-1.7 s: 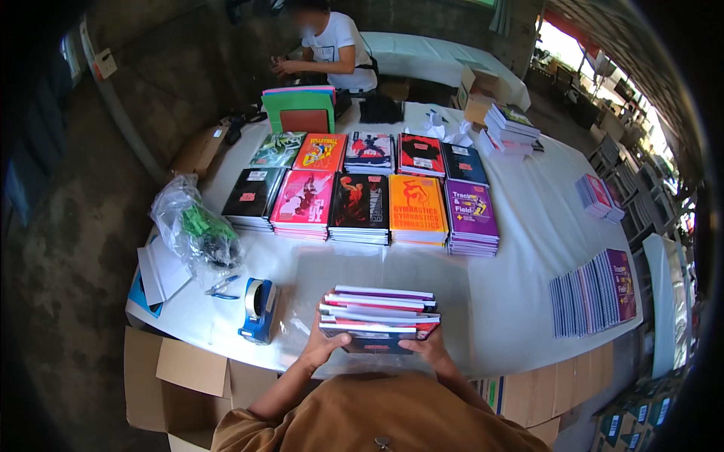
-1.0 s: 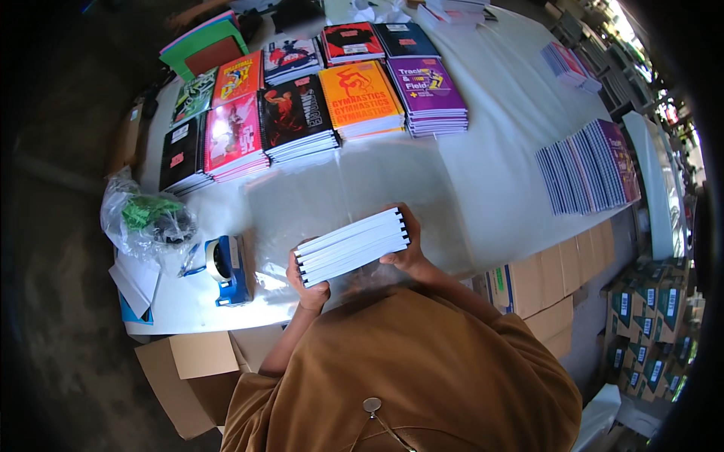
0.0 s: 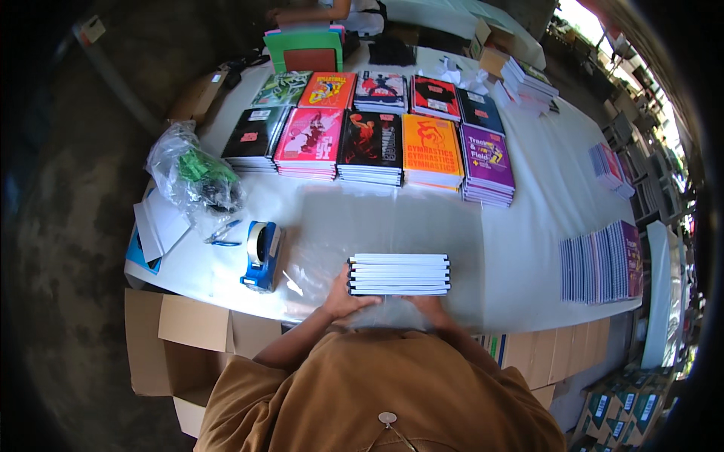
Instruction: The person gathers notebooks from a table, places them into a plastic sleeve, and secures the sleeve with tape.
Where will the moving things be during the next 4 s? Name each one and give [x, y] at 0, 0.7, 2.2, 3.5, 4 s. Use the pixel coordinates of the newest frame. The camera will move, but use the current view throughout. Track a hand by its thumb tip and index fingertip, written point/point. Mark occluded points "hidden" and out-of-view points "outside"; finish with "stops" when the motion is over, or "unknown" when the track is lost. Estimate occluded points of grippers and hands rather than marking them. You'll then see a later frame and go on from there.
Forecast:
stack of spiral notebooks: [398, 276] [400, 274] [400, 280] [384, 256] [385, 261]
left hand: [376, 302]/[362, 267] [372, 299]/[365, 268] [370, 296]/[361, 271] [364, 270]/[356, 283] [364, 275]/[349, 286]
right hand: [395, 295]/[400, 276] [391, 296]/[404, 266] [404, 289]/[414, 267] [393, 270]/[396, 279] [392, 279]/[403, 283]

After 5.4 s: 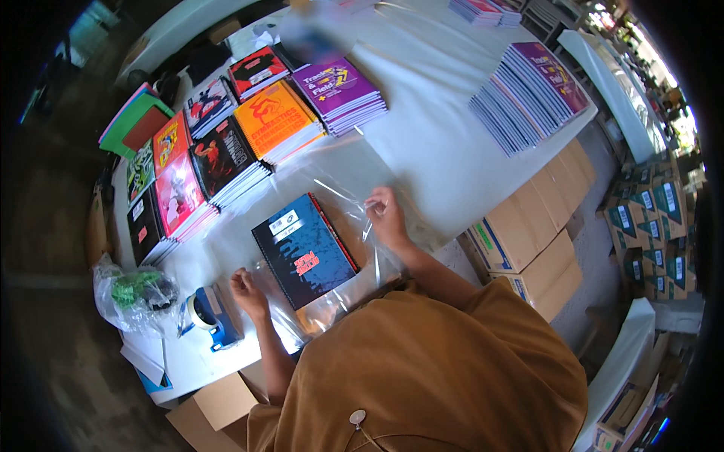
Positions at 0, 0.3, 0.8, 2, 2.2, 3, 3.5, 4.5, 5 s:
stack of spiral notebooks: [305, 250] [305, 250] [305, 250] [310, 247] [308, 248] [312, 245] [310, 245] [319, 242] [316, 242]
left hand: [249, 269]/[243, 267] [253, 281]/[256, 285] [258, 275]/[259, 273] [314, 249]/[298, 224] [318, 251]/[298, 221] [287, 181]/[258, 166] [285, 240]/[268, 223] [297, 314]/[289, 295] [210, 330]/[219, 332]
right hand: [368, 204]/[371, 199] [366, 186]/[370, 179] [353, 200]/[364, 202] [297, 243]/[297, 248] [293, 242]/[291, 243] [290, 243]/[289, 230] [295, 240]/[300, 236] [309, 247]/[315, 246] [315, 243]/[291, 211]

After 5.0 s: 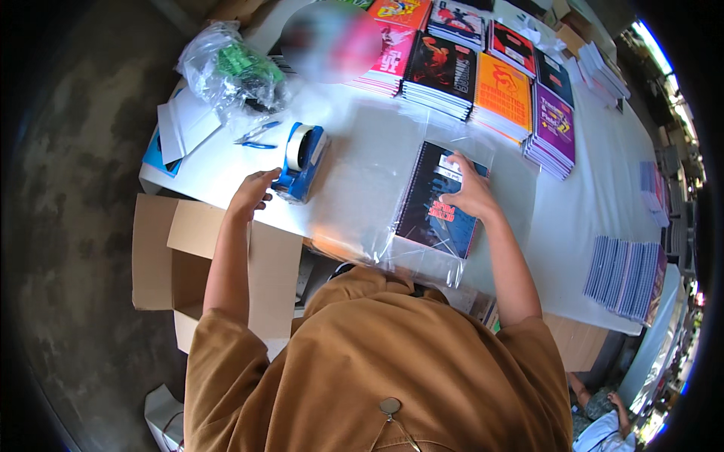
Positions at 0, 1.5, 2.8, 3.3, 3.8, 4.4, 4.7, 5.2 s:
stack of spiral notebooks: [442, 200] [434, 196] [475, 165] [473, 162] [479, 159] [469, 163] [466, 168] [472, 164]
clear plastic sleeve: [439, 211] [434, 201] [473, 164] [473, 162] [472, 168] [461, 174] stops
left hand: [278, 169]/[278, 178] [420, 171]/[400, 155] [480, 192]/[468, 145] [467, 115]/[479, 101] [465, 150]/[474, 144] [265, 172]/[270, 172] [276, 179]/[284, 181] [343, 158]/[355, 172]
right hand: [443, 200]/[451, 160] [467, 173]/[487, 169] [482, 169]/[512, 150] [460, 183]/[465, 160] [471, 177]/[482, 157] [472, 182]/[471, 189] [474, 181]/[474, 192] [477, 185]/[475, 193]

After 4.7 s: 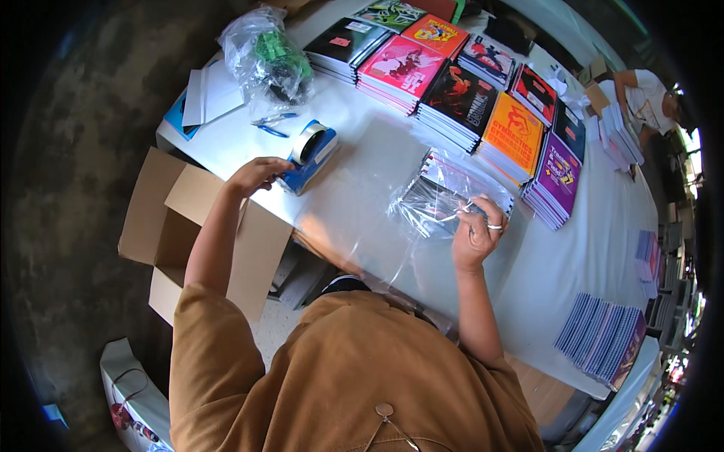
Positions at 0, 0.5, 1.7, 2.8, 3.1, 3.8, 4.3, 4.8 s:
stack of spiral notebooks: [458, 194] [465, 193] [452, 198] [456, 174] [458, 175] [462, 174] [472, 169] [464, 172]
clear plastic sleeve: [447, 199] [452, 200] [453, 195] [455, 176] [458, 175] [463, 171] [471, 164] [464, 172]
left hand: [282, 164]/[290, 168] [344, 158]/[352, 173] [435, 179]/[419, 171] [439, 176]/[418, 136] [432, 174]/[414, 133] [471, 219]/[465, 164] [449, 160]/[431, 116] [473, 161]/[474, 157]
right hand: [463, 209]/[460, 218] [465, 214]/[461, 220] [470, 191]/[482, 190] [488, 191]/[529, 197] [419, 213]/[434, 182] [475, 197]/[503, 179] [434, 187]/[456, 157] [444, 187]/[451, 170]

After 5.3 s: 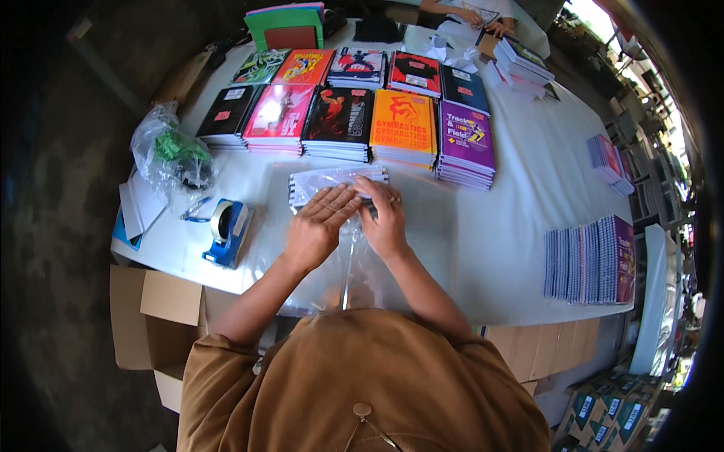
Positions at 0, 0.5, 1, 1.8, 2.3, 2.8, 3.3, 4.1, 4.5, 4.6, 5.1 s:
stack of spiral notebooks: [338, 189] [339, 194] [333, 197] [337, 201] [335, 196] [333, 199] [330, 199] [343, 208] [343, 208] [332, 224] [545, 277]
clear plastic sleeve: [338, 189] [340, 198] [334, 202] [338, 203] [336, 201] [336, 203] [332, 201] [344, 209] [344, 209] [333, 223] [539, 275]
left hand: [340, 212]/[356, 198] [212, 242]/[214, 243] [196, 273]/[205, 272] [320, 223]/[313, 240] [237, 260]/[217, 241] [212, 282]/[220, 281] [347, 204]/[358, 226] [309, 239]/[310, 242] [294, 217]/[318, 235] [295, 217]/[325, 233] [470, 225]/[474, 224]
right hand: [361, 201]/[363, 186] [363, 210]/[359, 210] [366, 206]/[364, 209] [364, 219]/[335, 200] [361, 211]/[343, 190] [364, 213]/[355, 182] [372, 211]/[363, 181] [319, 143]/[361, 105] [419, 182]/[395, 165] [418, 216]/[392, 196] [530, 300]/[539, 263]

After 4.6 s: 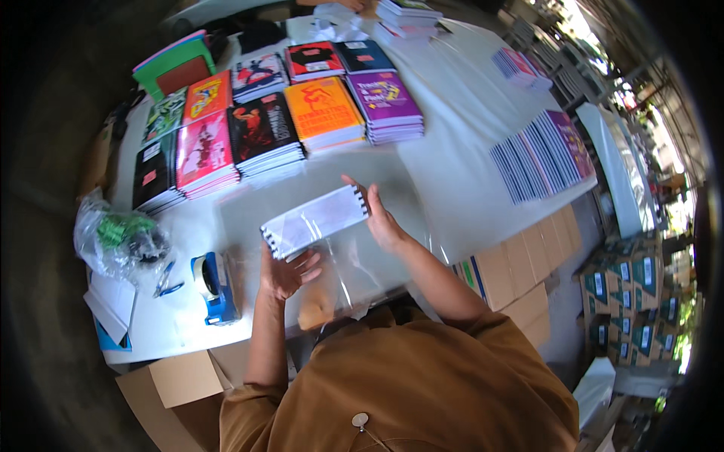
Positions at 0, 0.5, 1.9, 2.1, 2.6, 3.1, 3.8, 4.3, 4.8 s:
stack of spiral notebooks: [315, 221] [520, 187] [583, 145] stops
clear plastic sleeve: [315, 221] [514, 187] [583, 145] stops
purple track and field notebook: [384, 96] [384, 96] [384, 96] [384, 96] [384, 96] [384, 96] [421, 105] [338, 211] [322, 187]
orange gymnastics notebook: [322, 107] [322, 107] [322, 107] [322, 107] [322, 107] [322, 107] [338, 110] [296, 225] [297, 238]
left hand: [265, 237]/[299, 240] [433, 172]/[434, 171] [273, 251]/[255, 252] [222, 275]/[214, 275] [275, 272]/[253, 252] [267, 276]/[248, 259] [337, 129]/[333, 116] [326, 271]/[326, 248] [227, 173]/[219, 141]
right hand: [383, 184]/[349, 178] [513, 214]/[504, 182] [463, 224]/[469, 200] [418, 235]/[425, 206] [418, 241]/[430, 215] [421, 238]/[424, 219] [438, 131]/[434, 123] [365, 247]/[361, 235] [243, 132]/[270, 108]

